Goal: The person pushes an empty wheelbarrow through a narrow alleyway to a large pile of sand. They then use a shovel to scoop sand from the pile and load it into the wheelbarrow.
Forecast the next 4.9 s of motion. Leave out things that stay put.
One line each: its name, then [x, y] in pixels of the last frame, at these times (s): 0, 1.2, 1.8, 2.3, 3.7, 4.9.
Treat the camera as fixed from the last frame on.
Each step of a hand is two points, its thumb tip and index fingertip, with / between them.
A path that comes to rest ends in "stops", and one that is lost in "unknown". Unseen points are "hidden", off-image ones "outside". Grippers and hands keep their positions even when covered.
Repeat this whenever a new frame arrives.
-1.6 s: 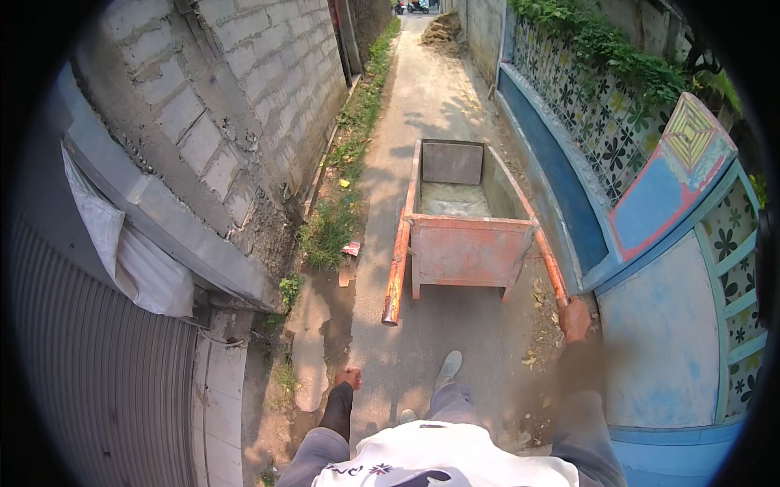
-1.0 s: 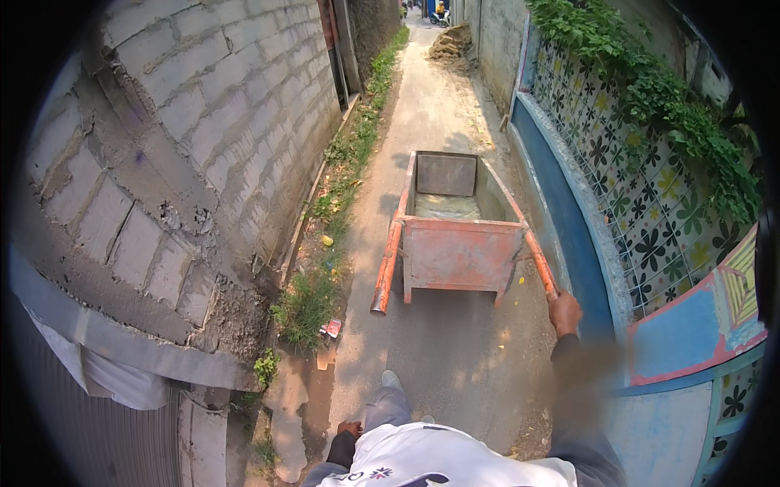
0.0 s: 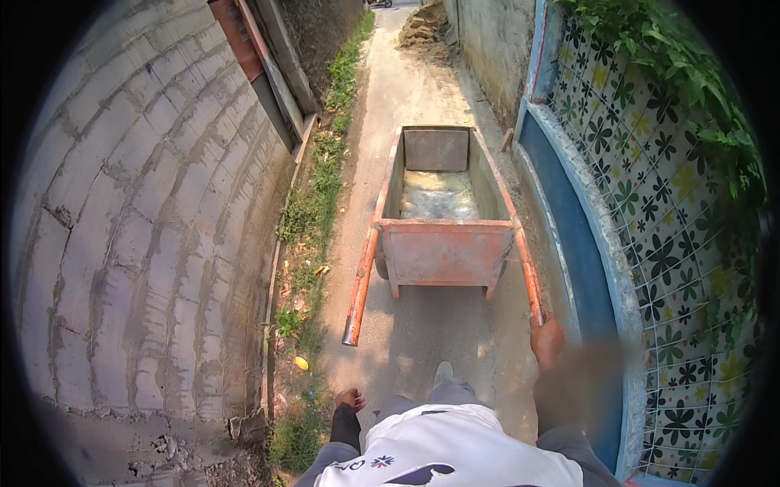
orange wheelbarrow cart: [441, 217] [433, 70] [435, 44] [434, 33] [424, 11] [420, 15]
left hand: [355, 385]/[356, 386] [387, 110]/[379, 112] [411, 70]/[402, 72] [413, 52]/[407, 55] [408, 20]/[406, 22] [416, 15]/[414, 17]
right hand: [534, 317]/[545, 319] [478, 107]/[484, 114] [478, 67]/[484, 71] [471, 51]/[477, 53] [449, 17]/[454, 18] [457, 14]/[462, 17]

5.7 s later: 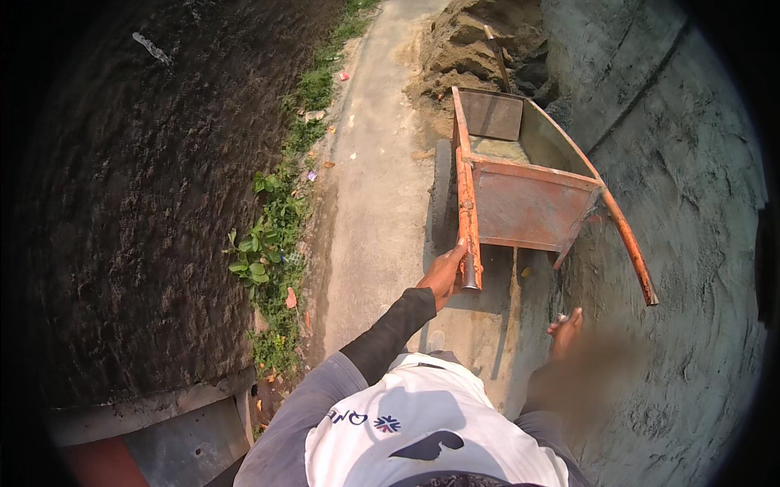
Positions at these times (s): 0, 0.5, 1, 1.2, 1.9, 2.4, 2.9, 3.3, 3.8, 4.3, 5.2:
shovel with wooden shaft: [498, 56] [498, 56] [498, 56] [498, 56] [498, 56] [498, 56] [486, 52] [483, 27] [463, 42] [446, 43] [422, 69]
left hand: [462, 241]/[472, 257] [336, 300]/[328, 294] [316, 223]/[316, 225] [334, 205]/[333, 207] [317, 171]/[313, 174] [331, 72]/[330, 75] [359, 75]/[357, 77] [402, 44]/[400, 49] [467, 42]/[469, 52] [456, 47]/[454, 46] [431, 71]/[430, 71]
right hand: [579, 311]/[575, 312] [454, 334]/[455, 340] [412, 265]/[411, 270] [409, 246]/[412, 248] [432, 97]/[433, 104] [464, 70]/[465, 75] [469, 39]/[480, 45] [471, 10]/[474, 13] [480, 1]/[480, 4] [447, 34]/[443, 39] [370, 100]/[366, 94]

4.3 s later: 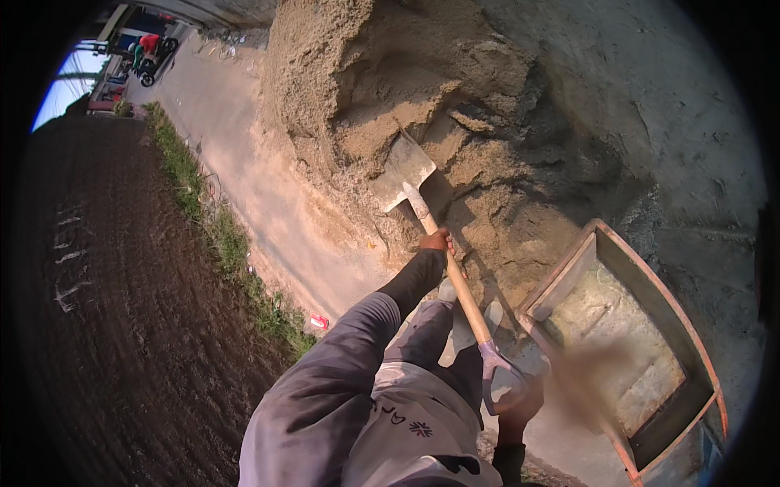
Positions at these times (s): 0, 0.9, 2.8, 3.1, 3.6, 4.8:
shovel with wooden shaft: [448, 265] [468, 336] [426, 260] [421, 269] [467, 343] [496, 318]
left hand: [451, 235]/[450, 241] [479, 323]/[477, 324] [416, 222]/[417, 224] [411, 230]/[412, 234] [480, 350]/[478, 347] [506, 321]/[504, 326]
right hand: [539, 385]/[532, 384] [500, 452]/[488, 450] [506, 350]/[497, 356] [509, 360]/[498, 366] [465, 461]/[454, 461] [520, 471]/[508, 466]

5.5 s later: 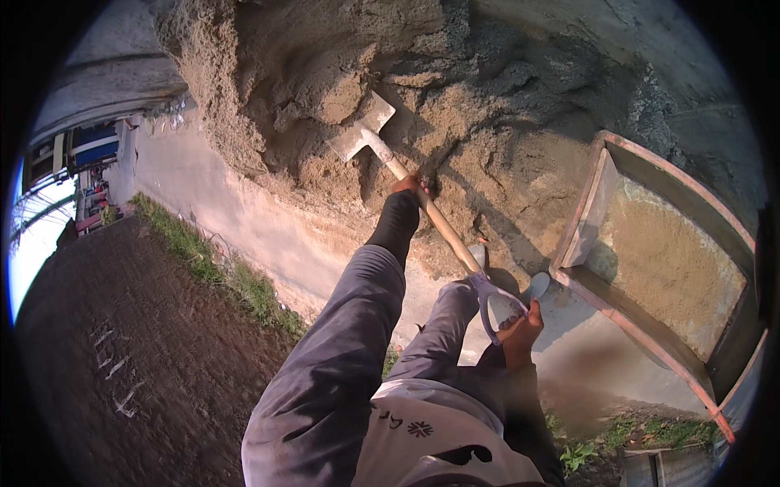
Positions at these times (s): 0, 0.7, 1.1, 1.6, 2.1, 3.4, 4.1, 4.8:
shovel with wooden shaft: [427, 205] [501, 319] [587, 314] [571, 307] [510, 304] [515, 324] [632, 310] [514, 281]
left hand: [417, 173]/[418, 179] [514, 322]/[509, 321] [580, 367]/[576, 350] [583, 343]/[580, 336] [513, 284]/[510, 291] [527, 330]/[523, 326] [628, 340]/[629, 325] [523, 268]/[521, 275]
right hand: [536, 300]/[522, 312] [530, 440]/[518, 442] [471, 431]/[470, 431] [529, 438]/[520, 440] [595, 443]/[580, 445] [531, 444]/[519, 445] [546, 428]/[531, 423] [579, 445]/[572, 444]

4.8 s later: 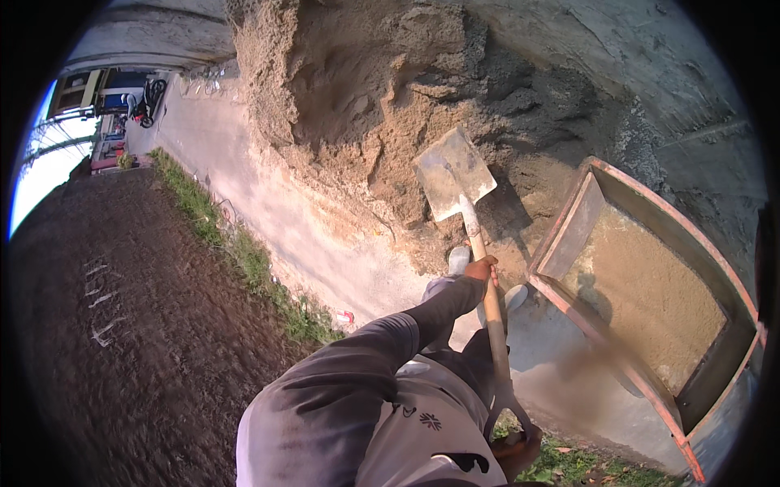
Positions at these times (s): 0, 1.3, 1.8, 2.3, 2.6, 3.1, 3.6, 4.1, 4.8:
shovel with wooden shaft: [481, 262] [478, 313] [579, 338] [511, 293] [481, 291] [435, 240] [447, 274] [539, 313] [545, 289]
left hand: [494, 259]/[492, 264] [490, 309]/[486, 304] [567, 391]/[572, 370] [519, 300]/[515, 302] [488, 283]/[485, 288] [431, 217]/[431, 221] [453, 262]/[452, 265] [545, 350]/[539, 347] [556, 318]/[553, 316]
right hand: [530, 430]/[524, 430] [495, 438]/[481, 440] [427, 410]/[429, 408] [510, 440]/[504, 439] [546, 439]/[533, 437] [528, 312]/[515, 321] [534, 380]/[520, 389] [480, 449]/[466, 446] [509, 439]/[494, 438]

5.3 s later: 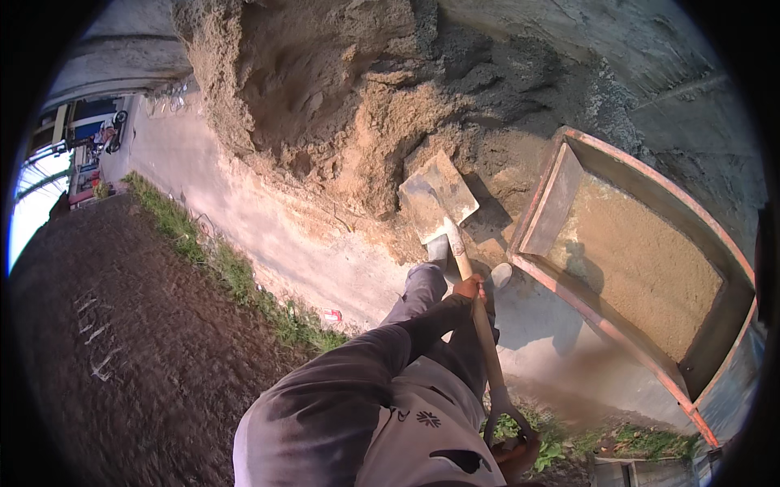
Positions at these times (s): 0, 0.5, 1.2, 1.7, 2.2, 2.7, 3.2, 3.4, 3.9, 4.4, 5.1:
shovel with wooden shaft: [470, 282] [432, 217] [453, 284] [538, 293] [480, 280] [434, 282] [419, 248] [422, 263] [484, 282] [524, 272] [437, 302]
left hand: [478, 274]/[480, 281] [426, 192]/[428, 194] [459, 274]/[456, 275] [529, 341]/[525, 321] [494, 293]/[490, 293] [431, 265]/[432, 269] [405, 222]/[408, 223] [414, 243]/[416, 243] [498, 308]/[492, 300] [538, 315]/[535, 300] [429, 250]/[432, 251]
right hand: [538, 434]/[524, 432] [522, 292]/[506, 303] [507, 403]/[493, 408] [461, 425]/[447, 427] [517, 429]/[501, 430] [495, 400]/[511, 395] [514, 308]/[502, 318] [520, 342]/[509, 350] [497, 431]/[484, 433] [521, 414]/[510, 416] [582, 390]/[569, 384]

